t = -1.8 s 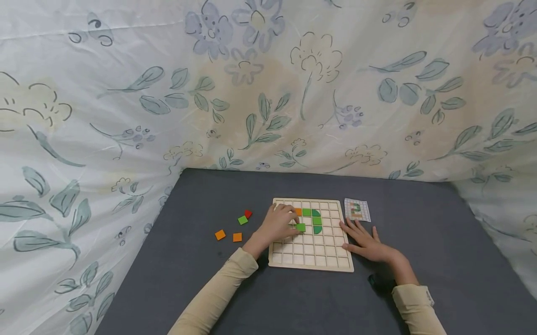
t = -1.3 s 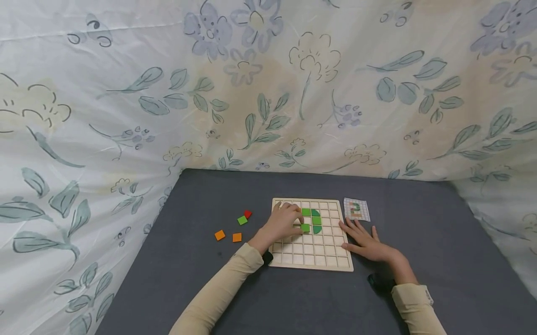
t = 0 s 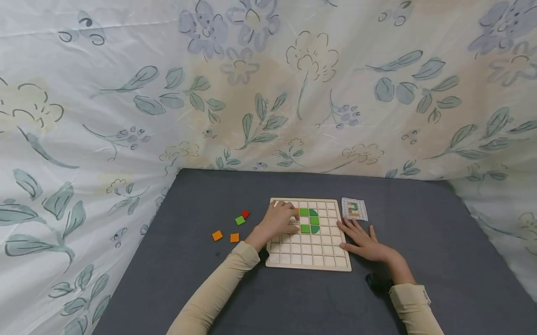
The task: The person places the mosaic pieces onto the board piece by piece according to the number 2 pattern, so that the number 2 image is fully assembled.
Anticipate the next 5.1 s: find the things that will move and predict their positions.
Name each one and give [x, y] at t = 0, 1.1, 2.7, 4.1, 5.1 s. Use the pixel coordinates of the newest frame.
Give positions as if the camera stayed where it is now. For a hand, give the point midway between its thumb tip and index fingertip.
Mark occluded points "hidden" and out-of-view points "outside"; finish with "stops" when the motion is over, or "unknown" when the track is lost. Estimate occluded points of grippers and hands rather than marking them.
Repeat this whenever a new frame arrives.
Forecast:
red quarter-circle tile: [245, 214] [245, 214] [245, 214] [251, 214] [269, 217]
left hand: [301, 227] [279, 221] [250, 214] [253, 216] [271, 220]

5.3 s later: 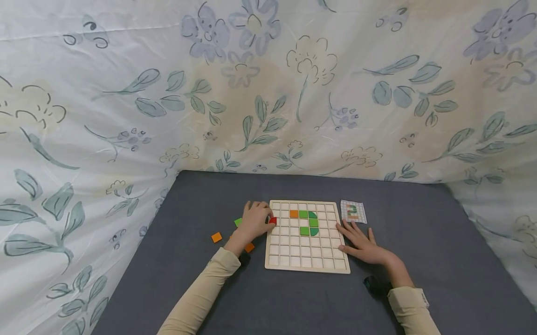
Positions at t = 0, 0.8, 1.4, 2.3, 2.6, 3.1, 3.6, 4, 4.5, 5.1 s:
red quarter-circle tile: [274, 221] [287, 224] [294, 228] stops
left hand: [275, 223] [288, 228] [296, 231] [298, 233] [296, 232] [287, 231] [278, 228] [269, 225] [256, 221] [243, 221]

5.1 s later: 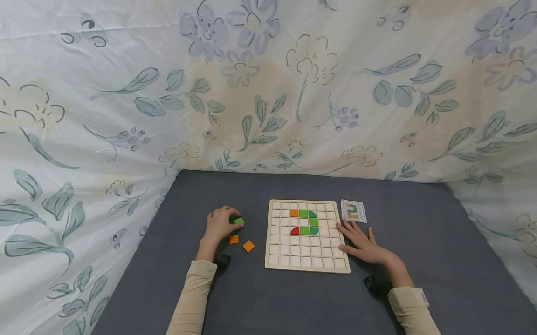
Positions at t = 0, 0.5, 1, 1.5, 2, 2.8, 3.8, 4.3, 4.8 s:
green square tile: [239, 221] [239, 222] [240, 221] [245, 221] [252, 222] [269, 228] [287, 238] [293, 240] [294, 239]
left hand: [243, 221] [237, 225] [238, 224] [243, 223] [250, 225] [267, 230] [286, 239] [292, 240] [294, 241]

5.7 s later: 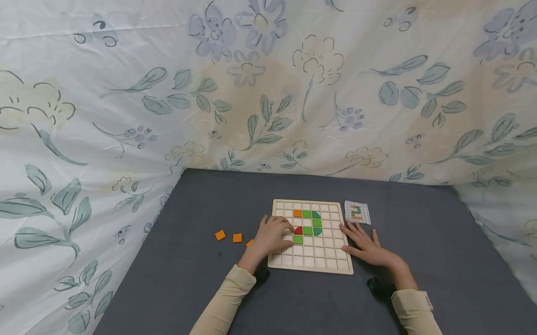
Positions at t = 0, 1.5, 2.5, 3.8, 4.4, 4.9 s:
orange square tile: hidden [218, 235] hidden [220, 235] [225, 233] [235, 233]
left hand: [296, 238] [261, 230] [235, 232] [220, 237] [225, 236] [235, 235]

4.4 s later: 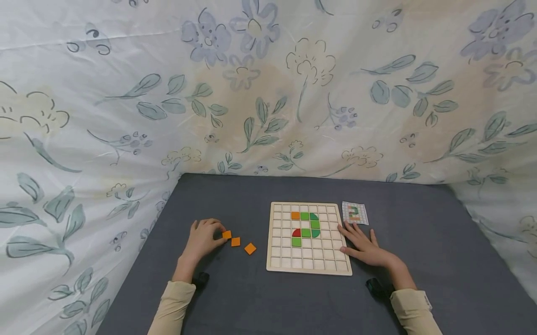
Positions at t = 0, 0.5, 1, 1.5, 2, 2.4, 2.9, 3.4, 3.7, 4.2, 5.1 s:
orange square tile: [227, 234] [237, 234] [247, 233] [260, 234] [270, 236] [279, 239] [290, 244] [296, 249] stops
left hand: [227, 237] [236, 236] [248, 236] [260, 236] [271, 238] [280, 240] [292, 246] [297, 250] [299, 251] [298, 252] [281, 243]

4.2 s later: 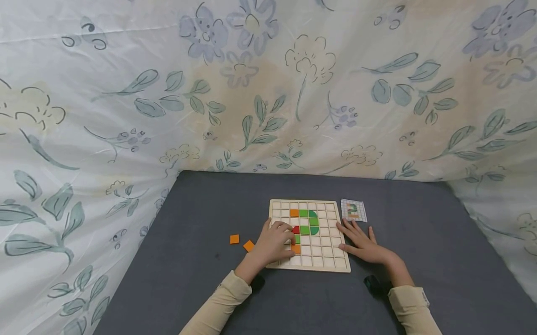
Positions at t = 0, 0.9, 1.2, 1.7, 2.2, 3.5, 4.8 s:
orange square tile: [234, 239] [234, 239] [234, 239] [234, 239] [234, 239] [236, 236] [271, 237]
left hand: [297, 250] [279, 241] [271, 240] [259, 239] [248, 239] [235, 240] [271, 239]

